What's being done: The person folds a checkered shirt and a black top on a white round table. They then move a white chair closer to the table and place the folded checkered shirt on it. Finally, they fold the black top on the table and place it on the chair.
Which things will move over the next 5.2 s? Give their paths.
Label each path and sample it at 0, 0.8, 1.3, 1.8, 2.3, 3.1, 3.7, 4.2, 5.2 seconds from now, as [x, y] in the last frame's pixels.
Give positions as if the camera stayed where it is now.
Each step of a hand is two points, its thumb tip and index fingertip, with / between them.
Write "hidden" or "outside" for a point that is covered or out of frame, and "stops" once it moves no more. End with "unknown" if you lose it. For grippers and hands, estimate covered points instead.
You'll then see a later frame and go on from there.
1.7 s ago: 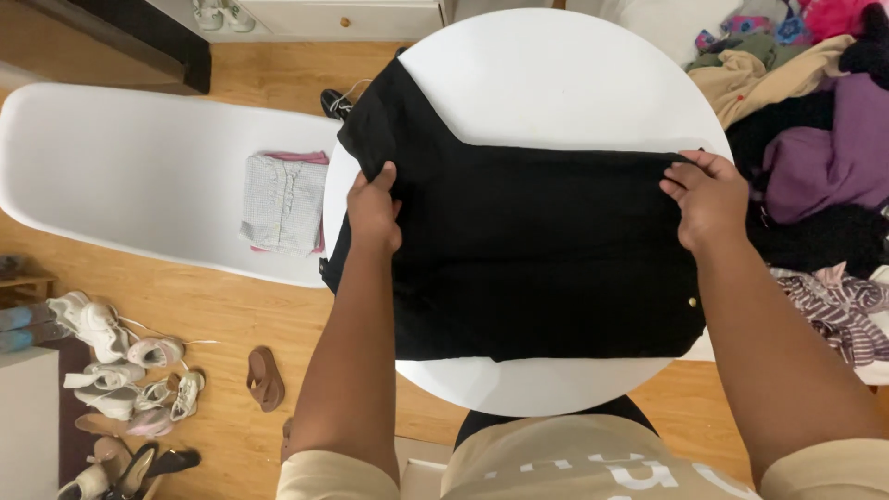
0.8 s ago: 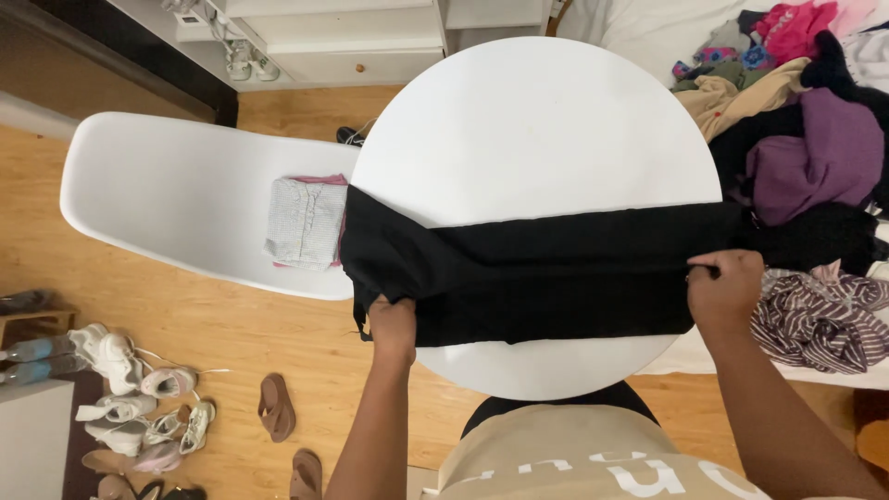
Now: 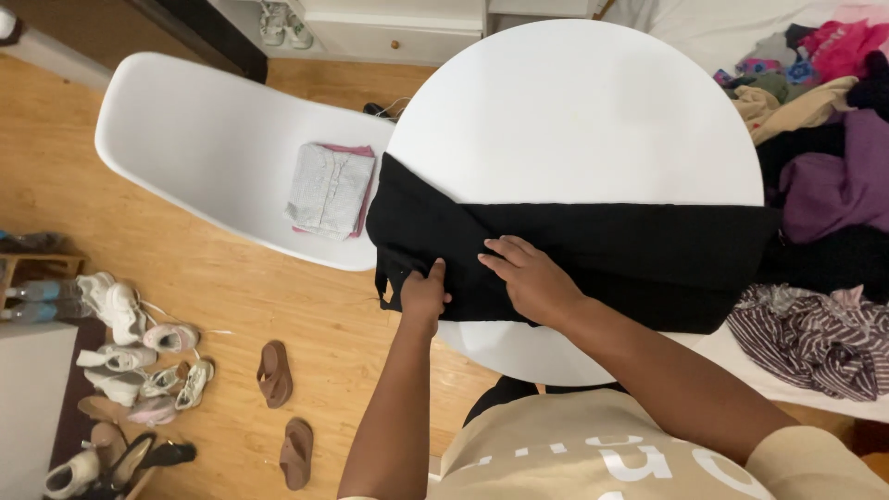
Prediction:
black top: [563, 261] [556, 264] [564, 264] [575, 266] [576, 264] [578, 266] [581, 269] [588, 263] [594, 265]
left hand: [442, 259]/[443, 276] [385, 222]/[373, 235] [402, 215]/[372, 209] [519, 309]/[547, 289] [523, 307]/[550, 285] [480, 275]/[491, 263] [482, 260]/[482, 253] [458, 250]/[465, 250] [500, 222]/[484, 199]
right hand: [517, 279]/[486, 256] [523, 293]/[489, 264] [524, 296]/[490, 271] [596, 269]/[597, 272] [592, 271]/[582, 260] [658, 281]/[661, 251] [702, 285]/[708, 265] [724, 277]/[716, 272] [752, 229]/[778, 203]

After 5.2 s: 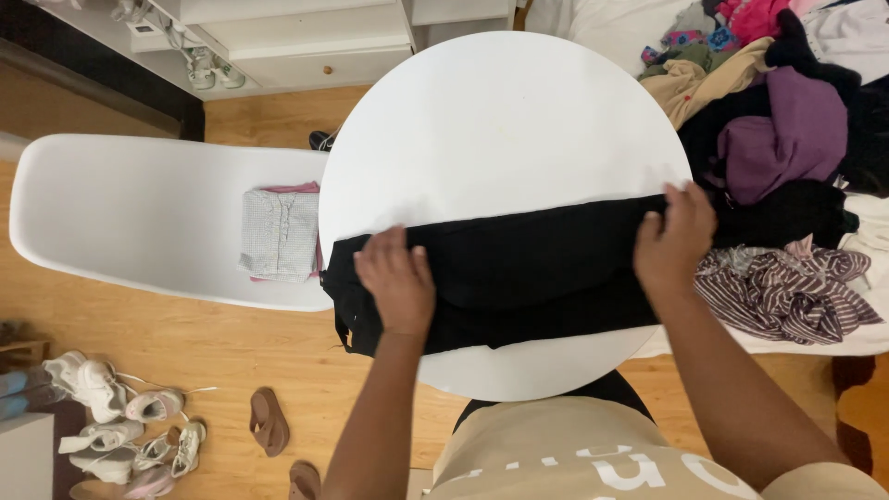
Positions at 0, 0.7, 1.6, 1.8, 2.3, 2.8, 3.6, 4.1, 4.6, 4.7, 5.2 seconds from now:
black top: [517, 275] [533, 277] [509, 243] [505, 244] [483, 252] [545, 256] [514, 253] stops
left hand: [419, 248]/[398, 228] [483, 277]/[472, 246] [421, 248]/[411, 220] [453, 250]/[441, 219] [506, 271]/[500, 239] [511, 254]/[504, 232] [502, 255]/[507, 246] [564, 267]/[552, 226] [554, 267]/[542, 221] stops
right hand: [659, 217]/[677, 190] [640, 231]/[654, 201] [612, 212]/[633, 175] [651, 200]/[693, 181] [591, 227]/[608, 222] [713, 221]/[750, 208] [591, 240]/[597, 215] [599, 232]/[598, 202] [564, 233]/[570, 200] [566, 233]/[570, 201] [632, 218]/[665, 206]

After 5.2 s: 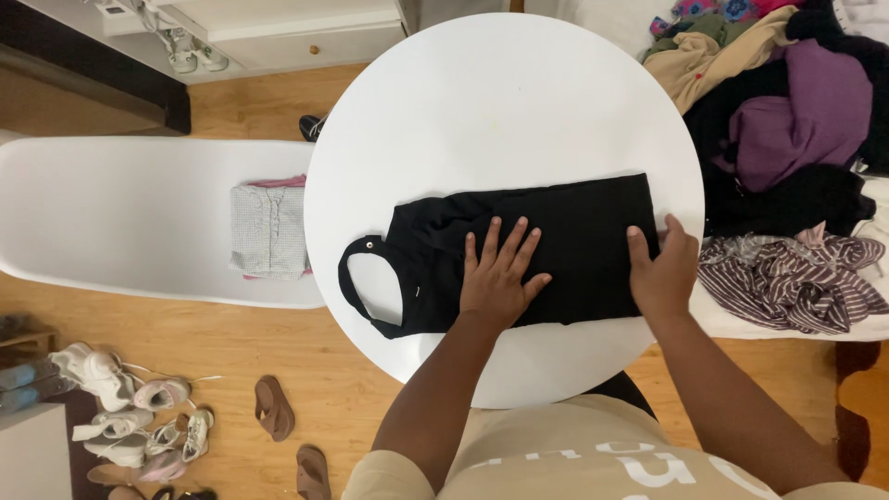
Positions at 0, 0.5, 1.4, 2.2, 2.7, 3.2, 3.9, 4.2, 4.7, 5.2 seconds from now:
black top: [511, 256] [532, 263] [466, 284] [470, 277] [466, 278] [445, 306] [468, 332] [456, 354] [395, 373] [265, 419]
left hand: [548, 278]/[535, 231] [545, 276]/[530, 242] [411, 283]/[390, 257] [460, 288]/[448, 256] [432, 321]/[415, 304] [388, 319]/[359, 303] [427, 342]/[421, 346] [410, 369]/[422, 360] [340, 398]/[352, 379] [202, 444]/[224, 423]
right hand: [633, 226]/[667, 211] [638, 241]/[657, 218] [496, 317]/[488, 298] [474, 281]/[466, 251] [519, 251]/[559, 224] [504, 326]/[528, 299] [484, 314]/[512, 278] [470, 330]/[484, 325] [411, 343]/[427, 338] [276, 393]/[300, 359]

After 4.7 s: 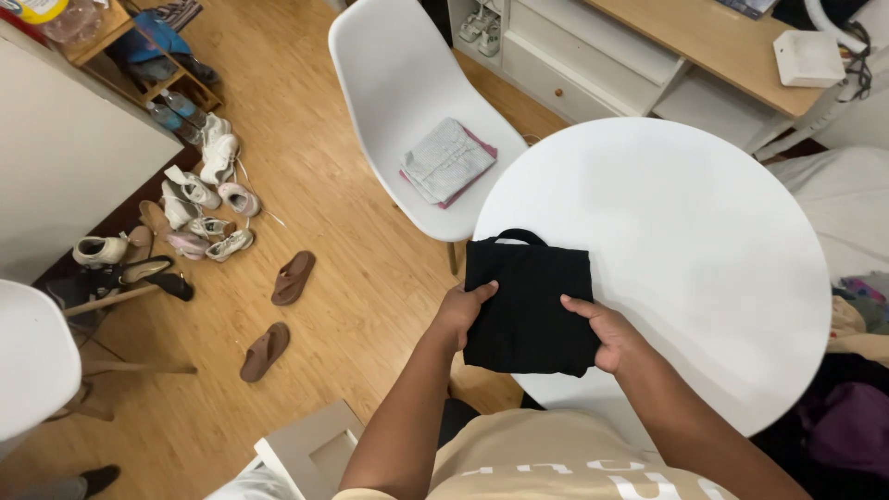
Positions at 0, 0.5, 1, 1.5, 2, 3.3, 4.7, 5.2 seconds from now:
black top: [529, 306] [414, 255] [365, 223] [368, 185] [369, 150] [435, 155] [456, 150] [449, 144]
left hand: [495, 282]/[496, 283] [376, 229]/[386, 233] [327, 194]/[338, 201] [338, 157]/[348, 163] [346, 115]/[355, 126] [420, 132]/[422, 139] [439, 133]/[434, 122] [429, 130]/[436, 107]
right hand: [565, 295]/[556, 308] [444, 245]/[457, 244] [391, 211]/[408, 216] [390, 176]/[406, 178] [387, 147]/[405, 155] [447, 161]/[461, 170] [473, 159]/[490, 165] [445, 145]/[463, 140]

